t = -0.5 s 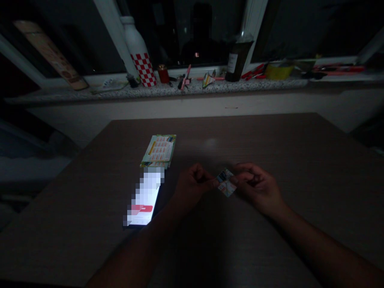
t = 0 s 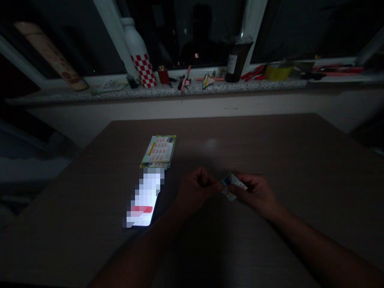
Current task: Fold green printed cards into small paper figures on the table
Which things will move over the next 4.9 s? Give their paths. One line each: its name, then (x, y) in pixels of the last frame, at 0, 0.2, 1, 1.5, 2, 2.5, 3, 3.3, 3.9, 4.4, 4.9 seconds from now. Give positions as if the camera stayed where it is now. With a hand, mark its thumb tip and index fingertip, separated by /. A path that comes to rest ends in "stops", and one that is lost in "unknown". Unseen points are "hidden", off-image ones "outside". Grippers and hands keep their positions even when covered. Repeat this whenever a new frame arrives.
small folded green printed card: (232, 185) (233, 184) (230, 184) (230, 186) (227, 185) (227, 185) (222, 185) (220, 185) (222, 189) (226, 190) (227, 181)
left hand: (223, 186)/(203, 185) (224, 187)/(218, 177) (222, 185)/(220, 188) (224, 187)/(223, 191) (224, 187)/(224, 190) (225, 186)/(224, 189) (226, 187)/(224, 190) (224, 186)/(223, 189) (223, 189)/(223, 188) (224, 190)/(223, 183) (216, 186)/(219, 183)
right hand: (228, 187)/(226, 188) (230, 185)/(226, 184) (229, 186)/(225, 188) (228, 188)/(224, 190) (226, 188)/(224, 191) (227, 188)/(223, 189) (227, 187)/(226, 190) (228, 188)/(225, 190) (233, 183)/(225, 171) (233, 182)/(231, 181) (237, 187)/(234, 180)

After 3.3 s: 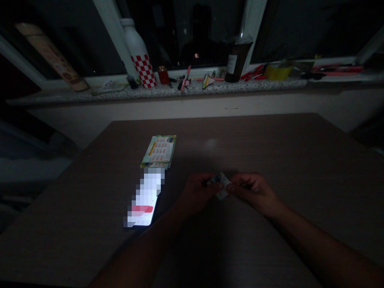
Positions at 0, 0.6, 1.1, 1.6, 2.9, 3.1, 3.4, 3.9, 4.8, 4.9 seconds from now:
small folded green printed card: (220, 185) (222, 189) (226, 189) (226, 181) (227, 176) (226, 177) (224, 184) (225, 185) (226, 180) (226, 180)
left hand: (224, 185)/(223, 188) (223, 188)/(223, 187) (224, 190)/(223, 182) (216, 186)/(218, 182) (220, 178)/(210, 184) (221, 180)/(209, 182) (222, 185)/(221, 179) (220, 183)/(222, 185) (220, 179)/(220, 181) (220, 179)/(220, 181)
right hand: (228, 188)/(225, 189) (233, 182)/(225, 170) (233, 181)/(231, 180) (237, 186)/(234, 179) (233, 176)/(237, 182) (232, 176)/(237, 182) (229, 183)/(236, 189) (231, 181)/(232, 176) (227, 187)/(227, 193) (227, 188)/(227, 193)

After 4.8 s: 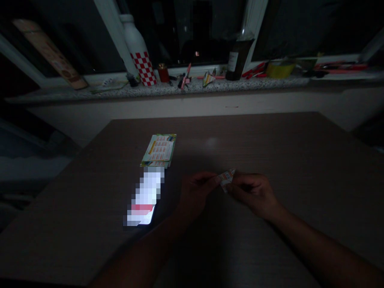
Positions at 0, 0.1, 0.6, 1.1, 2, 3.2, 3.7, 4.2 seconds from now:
small folded green printed card: (226, 179) (226, 179) (223, 176) (228, 183) (232, 191) (219, 194) (228, 190) (233, 198)
left hand: (221, 179)/(221, 180) (220, 179)/(221, 180) (218, 176)/(218, 177) (224, 181)/(223, 183) (226, 186)/(225, 189) (221, 188)/(222, 196) (224, 197)/(226, 189) (229, 200)/(230, 199)
right hand: (227, 187)/(227, 192) (227, 187)/(227, 192) (224, 189)/(228, 196) (232, 183)/(236, 196) (238, 178)/(242, 197) (231, 198)/(227, 192) (236, 195)/(234, 196) (234, 200)/(235, 202)

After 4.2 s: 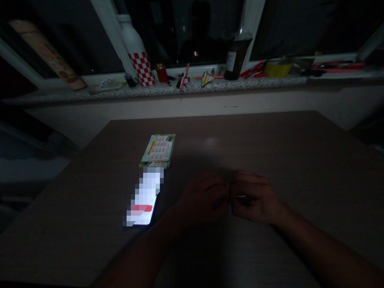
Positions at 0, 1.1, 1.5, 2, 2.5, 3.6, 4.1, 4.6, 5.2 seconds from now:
small folded green printed card: (230, 197) (228, 194) (231, 198) (232, 199) (229, 193) (232, 197) (231, 198) (228, 191) (226, 182)
left hand: (226, 199)/(227, 199) (221, 199)/(223, 198) (227, 201)/(227, 201) (226, 202)/(226, 205) (222, 197)/(223, 196) (227, 199)/(227, 198) (222, 198)/(222, 199) (217, 196)/(219, 193) (220, 191)/(223, 182)
right hand: (232, 199)/(232, 201) (237, 198)/(236, 200) (234, 201)/(233, 201) (240, 200)/(240, 202) (240, 195)/(239, 194) (232, 199)/(232, 199) (234, 201)/(234, 205) (235, 195)/(233, 197) (229, 184)/(226, 178)

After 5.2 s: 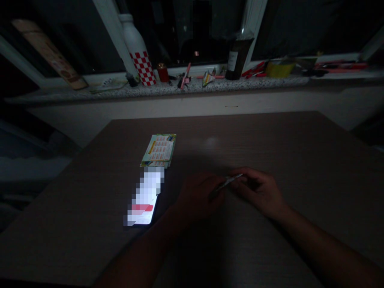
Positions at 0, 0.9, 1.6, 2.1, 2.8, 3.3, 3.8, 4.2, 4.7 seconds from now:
small folded green printed card: (229, 182) (228, 180) (231, 181) (234, 187) (233, 190) (231, 191) (227, 183) (226, 180) (226, 185)
left hand: (222, 191)/(226, 182) (224, 191)/(227, 174) (225, 192)/(228, 175) (226, 193)/(230, 182) (230, 191)/(228, 185) (231, 192)/(229, 189) (225, 181)/(223, 183) (225, 179)/(222, 181) (226, 187)/(223, 178)
right hand: (232, 184)/(228, 178) (232, 187)/(222, 173) (234, 185)/(226, 174) (231, 186)/(229, 182) (233, 192)/(228, 194) (229, 193)/(232, 196) (229, 191)/(224, 184) (229, 190)/(222, 178) (231, 191)/(225, 188)

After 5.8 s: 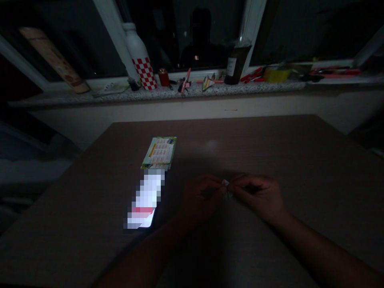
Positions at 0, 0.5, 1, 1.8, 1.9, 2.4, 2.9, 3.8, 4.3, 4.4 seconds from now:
small folded green printed card: (226, 186) (228, 188) (225, 184) (228, 186) (230, 187) (229, 188) (226, 189) (226, 189) (227, 190) (229, 193)
left hand: (225, 190)/(226, 193) (226, 189)/(228, 190) (219, 182)/(219, 180) (224, 187)/(226, 188) (225, 187)/(226, 189) (225, 187)/(225, 189) (223, 188)/(223, 187) (221, 193)/(224, 193) (223, 194)/(225, 195) (224, 197)/(226, 199)
right hand: (231, 188)/(232, 192) (232, 193)/(232, 189) (228, 190)/(224, 186) (231, 185)/(226, 186) (231, 186)/(228, 188) (232, 186)/(228, 187) (229, 188)/(226, 189) (232, 191)/(228, 191) (232, 198)/(229, 193) (232, 199)/(230, 197)

